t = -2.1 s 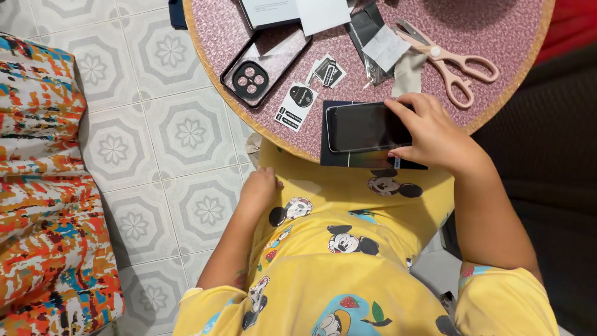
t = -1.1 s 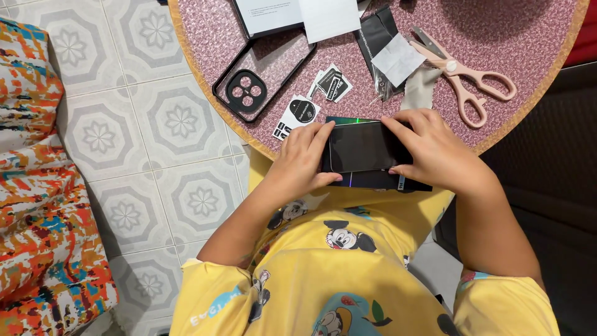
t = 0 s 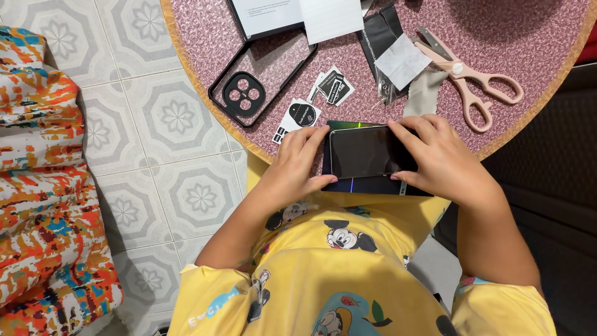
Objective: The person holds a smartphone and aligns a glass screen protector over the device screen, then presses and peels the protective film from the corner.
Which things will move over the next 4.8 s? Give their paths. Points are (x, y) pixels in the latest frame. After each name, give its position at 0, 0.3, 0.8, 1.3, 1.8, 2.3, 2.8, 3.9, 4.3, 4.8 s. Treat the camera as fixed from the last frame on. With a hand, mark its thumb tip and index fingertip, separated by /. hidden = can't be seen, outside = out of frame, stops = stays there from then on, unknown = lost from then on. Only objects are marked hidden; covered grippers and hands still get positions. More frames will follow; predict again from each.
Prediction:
left hand: (333, 182)/(325, 128) (332, 183)/(324, 134) (338, 186)/(334, 133) (337, 183)/(334, 131) (336, 182)/(334, 129) (336, 182)/(334, 129) (336, 182)/(334, 130) (335, 183)/(334, 130) (331, 184)/(329, 134) (327, 169)/(328, 145)
right hand: (398, 179)/(391, 123) (398, 182)/(392, 125) (399, 183)/(392, 126) (398, 182)/(406, 123) (395, 182)/(408, 127) (395, 185)/(410, 130) (395, 185)/(417, 128) (395, 185)/(422, 125) stops

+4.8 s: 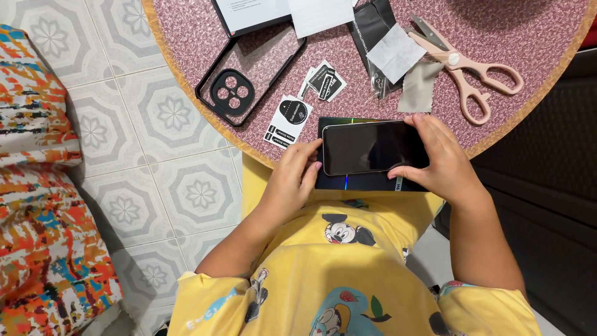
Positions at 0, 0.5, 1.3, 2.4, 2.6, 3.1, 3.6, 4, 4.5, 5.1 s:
left hand: (319, 165)/(319, 141) (324, 167)/(322, 141) (331, 176)/(319, 141) (340, 177)/(339, 121) (339, 174)/(342, 122) (339, 174)/(337, 122) stops
right hand: (391, 177)/(415, 115) (390, 176)/(414, 115) (389, 175)/(409, 114) (386, 175)/(408, 118) (386, 175)/(409, 118) (397, 179)/(411, 116) (436, 154)/(442, 105) (421, 161)/(425, 122) (411, 164)/(416, 122) (410, 165)/(421, 130)

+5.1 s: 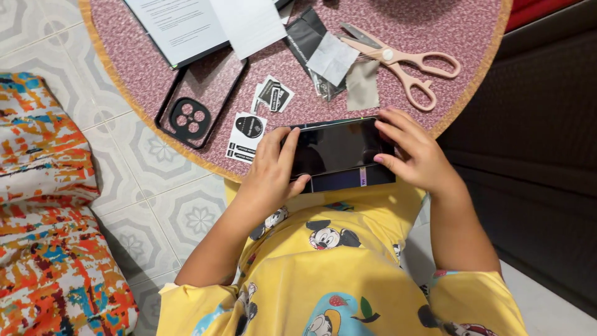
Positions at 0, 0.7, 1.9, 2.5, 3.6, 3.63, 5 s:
left hand: (307, 179)/(295, 130) (304, 183)/(288, 128) (304, 187)/(276, 127) (298, 179)/(273, 123) (299, 171)/(286, 132) (298, 171)/(287, 132) (292, 130)/(284, 133)
right hand: (376, 159)/(378, 124) (339, 191)/(336, 171) (331, 192)/(310, 179) (350, 178)/(344, 114) (350, 171)/(339, 108) stops

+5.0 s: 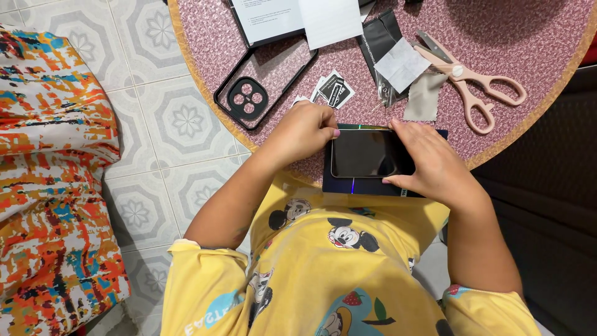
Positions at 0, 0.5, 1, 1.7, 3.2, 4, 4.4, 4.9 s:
glass screen protector: (377, 153) (377, 154) (379, 154) (383, 159) (387, 160) (389, 159) (385, 161) (382, 161)
black smartphone: (377, 153) (377, 154) (379, 154) (383, 159) (387, 160) (389, 159) (385, 161) (382, 161)
left hand: (338, 132)/(329, 133) (334, 117)/(330, 121) (328, 160)/(335, 136) (333, 162)/(342, 136) (374, 162)/(386, 138) (359, 144)/(368, 113) (353, 191)/(363, 130) (356, 190)/(363, 130)
right hand: (388, 182)/(395, 121) (387, 183)/(394, 120) (404, 183)/(419, 122) (407, 187)/(426, 127) (403, 189)/(428, 129) (402, 192)/(424, 131) (402, 192)/(434, 151) (385, 180)/(397, 143)

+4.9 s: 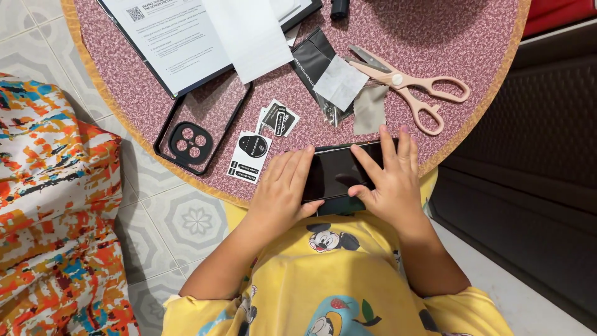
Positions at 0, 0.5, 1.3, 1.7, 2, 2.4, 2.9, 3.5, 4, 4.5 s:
left hand: (319, 205)/(309, 147) (317, 203)/(304, 146) (316, 200)/(302, 143) stops
right hand: (345, 190)/(354, 147) (366, 181)/(374, 145) (370, 184)/(380, 151) (370, 195)/(381, 164) (369, 200)/(380, 168) (368, 206)/(379, 173) (351, 209)/(379, 177) (348, 209)/(373, 178) (379, 205)/(386, 187) (366, 201)/(371, 183)

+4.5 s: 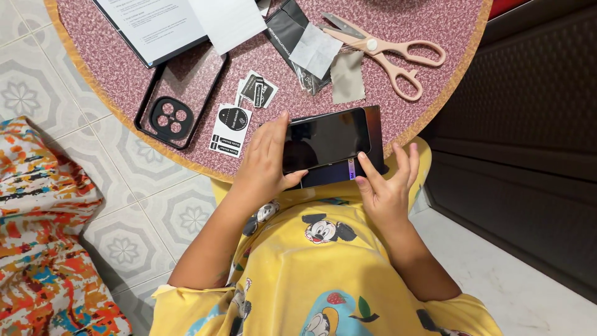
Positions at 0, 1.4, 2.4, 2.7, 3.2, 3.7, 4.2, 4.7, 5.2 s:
right hand: (356, 176)/(360, 158) (363, 174)/(365, 157) (382, 159)/(389, 147) (374, 161)/(376, 153) (373, 160)/(375, 156) (372, 160)/(373, 158) (375, 159)/(374, 156) (372, 160)/(375, 156) (371, 159)/(382, 143)

